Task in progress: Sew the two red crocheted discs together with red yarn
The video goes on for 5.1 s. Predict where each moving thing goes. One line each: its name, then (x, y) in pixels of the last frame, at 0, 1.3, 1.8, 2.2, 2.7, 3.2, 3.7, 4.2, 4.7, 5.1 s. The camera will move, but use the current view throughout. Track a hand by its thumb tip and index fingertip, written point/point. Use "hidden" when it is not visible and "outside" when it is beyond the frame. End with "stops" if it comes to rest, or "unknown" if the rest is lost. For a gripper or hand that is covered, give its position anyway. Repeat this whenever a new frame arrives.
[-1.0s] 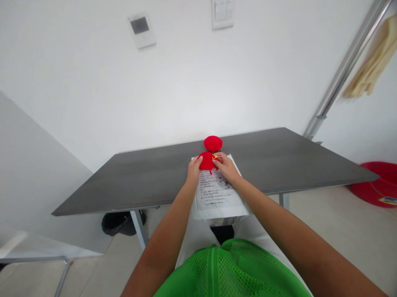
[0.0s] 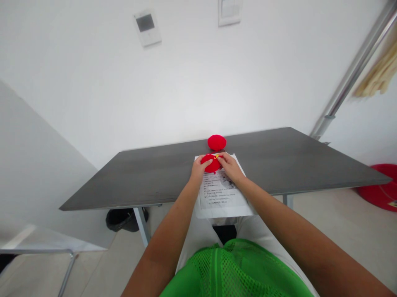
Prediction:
yellow stitch marker: (216, 156) (213, 157) (213, 160) (214, 160) (214, 161) (215, 161) (218, 163) (218, 164) (217, 160) (215, 159)
left hand: (212, 159)/(209, 158) (212, 159)/(211, 158) (213, 159)/(211, 158) (213, 158)/(211, 158) (213, 159)/(210, 159) (214, 161)/(213, 159) (217, 162)/(215, 160) (220, 165)/(215, 162) (217, 161)/(215, 160) (215, 159)/(214, 160)
right hand: (217, 158)/(214, 159) (217, 158)/(217, 160) (216, 161)/(215, 162) (216, 160)/(215, 162) (216, 161)/(216, 165) (217, 160)/(217, 164) (220, 159)/(221, 164) (219, 159)/(222, 165) (219, 158)/(221, 164) (218, 162)/(218, 164)

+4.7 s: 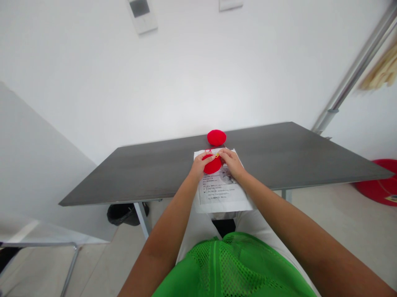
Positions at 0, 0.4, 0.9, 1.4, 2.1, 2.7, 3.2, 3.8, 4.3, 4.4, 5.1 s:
left hand: (216, 156)/(214, 155) (214, 154)/(213, 155) (214, 156)/(213, 155) (215, 158)/(213, 156) (213, 159)/(212, 157) (214, 158)/(212, 156) (212, 157)/(212, 156) (212, 156)/(211, 155) (206, 150)/(207, 153) (205, 150)/(207, 153) (208, 151)/(210, 152)

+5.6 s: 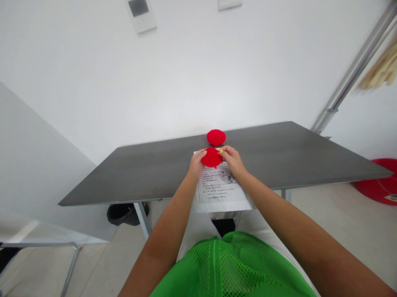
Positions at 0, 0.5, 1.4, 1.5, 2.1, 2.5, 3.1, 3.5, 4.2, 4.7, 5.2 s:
yellow stitch marker: (221, 151) (222, 149) (217, 154) (216, 154) (215, 156) (216, 156) (216, 156) (216, 156) (216, 156) (212, 150) (214, 152)
left hand: (208, 151)/(209, 151) (214, 158)/(211, 153) stops

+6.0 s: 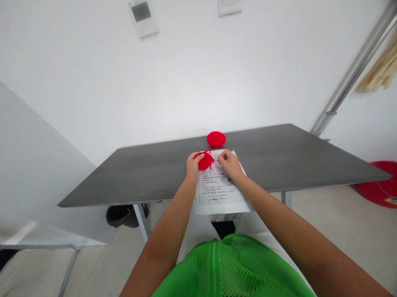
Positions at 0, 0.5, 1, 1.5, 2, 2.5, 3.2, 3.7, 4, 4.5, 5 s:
red crocheted disc: (205, 161) (208, 162) (209, 164) (212, 168) (213, 169) (214, 172) (212, 169) (211, 167) (208, 165) (197, 162) (208, 168)
red yarn strand: hidden (213, 152) (209, 153) (213, 155) (216, 156) (221, 157) (225, 159) (224, 162) (226, 155) (228, 158) (235, 157)
left hand: (205, 153)/(202, 155) (209, 156)/(207, 155) (213, 158)/(211, 156) (216, 161)/(213, 159) (219, 164)/(216, 161) (219, 165)/(218, 164) (215, 163)/(213, 163) (214, 160)/(213, 159) (211, 159)/(209, 160) (196, 155)/(193, 156) (210, 159)/(208, 160)
right hand: (220, 157)/(221, 160) (222, 157)/(223, 157) (216, 159)/(211, 158) (216, 157)/(216, 158) (215, 155)/(218, 155) (218, 152)/(221, 152) (227, 145)/(232, 148) (215, 155)/(223, 160) (230, 133)/(235, 143) (233, 145)/(235, 142) (205, 159)/(218, 163)

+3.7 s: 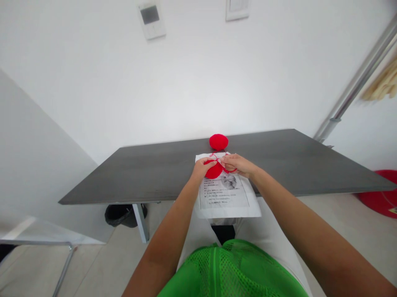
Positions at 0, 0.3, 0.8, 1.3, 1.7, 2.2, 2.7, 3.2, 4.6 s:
red crocheted disc: (213, 170) (211, 168) (200, 164) (210, 171) (202, 168) (207, 162) (209, 171) (200, 164) (210, 168)
red yarn strand: (228, 166) (230, 158) (231, 161) (239, 161) (232, 161) (233, 160) (236, 160) (232, 163) (244, 157)
left hand: (217, 163)/(215, 162) (214, 161)/(211, 163) (199, 157)/(196, 158) (213, 162)/(211, 163) (201, 160)/(197, 163) (203, 156)/(202, 156) (214, 166)/(210, 166) (198, 157)/(196, 158) (214, 162)/(211, 161)
right hand: (219, 158)/(226, 163) (234, 136)/(239, 147) (236, 148)/(239, 146) (209, 162)/(221, 166) (234, 142)/(233, 143) (221, 151)/(221, 152) (216, 151)/(227, 158) (228, 151)/(228, 148) (212, 156)/(223, 163)

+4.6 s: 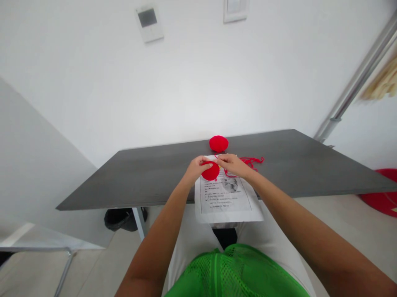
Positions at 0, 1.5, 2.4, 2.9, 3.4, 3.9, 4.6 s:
left hand: (215, 165)/(212, 164) (216, 167)/(214, 169) (211, 170)/(213, 169) (210, 166)/(211, 167) (213, 172)/(216, 162) (212, 173)/(216, 160) (217, 167)/(215, 165)
right hand: (213, 159)/(224, 166) (211, 160)/(221, 166) (213, 161)/(220, 167) (216, 165)/(218, 165) (217, 159)/(218, 161) stops

